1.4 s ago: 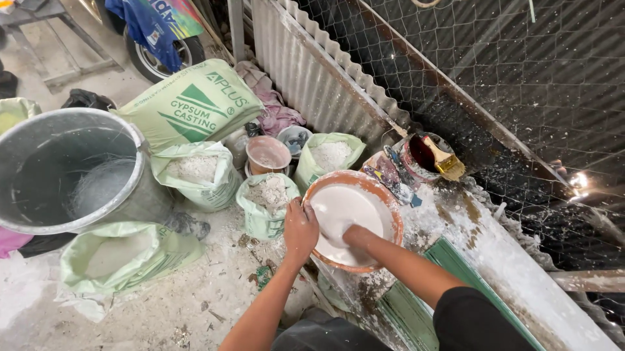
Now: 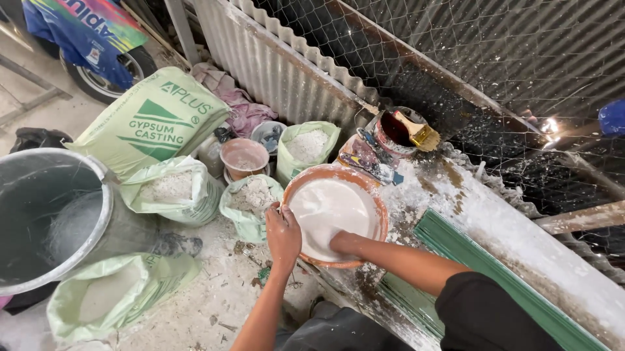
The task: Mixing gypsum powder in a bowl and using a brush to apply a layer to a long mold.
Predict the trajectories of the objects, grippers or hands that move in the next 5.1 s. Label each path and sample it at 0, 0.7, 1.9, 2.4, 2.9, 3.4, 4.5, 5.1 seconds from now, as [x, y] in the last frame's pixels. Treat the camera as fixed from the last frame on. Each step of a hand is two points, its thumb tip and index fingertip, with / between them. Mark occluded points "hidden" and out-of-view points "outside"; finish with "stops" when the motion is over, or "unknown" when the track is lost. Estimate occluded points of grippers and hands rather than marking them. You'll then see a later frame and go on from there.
right hand: [332, 241]/[323, 236] [352, 242]/[350, 239] [328, 240]/[330, 236] [337, 242]/[337, 242] [324, 243]/[326, 244] [316, 250]/[320, 249] [320, 237]/[314, 229] [338, 255]/[339, 251]

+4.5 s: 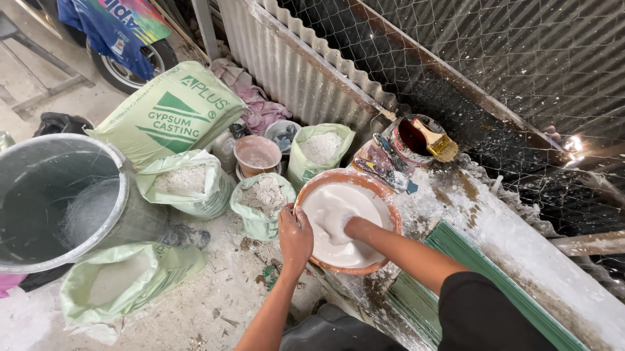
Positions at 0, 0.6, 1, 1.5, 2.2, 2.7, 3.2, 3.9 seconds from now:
right hand: [330, 237]/[324, 228] [346, 256]/[346, 252] [345, 257]/[348, 259] [315, 237]/[320, 237] [346, 247]/[346, 243] [335, 237]/[333, 234] [339, 240]/[334, 236] [322, 237]/[315, 232]

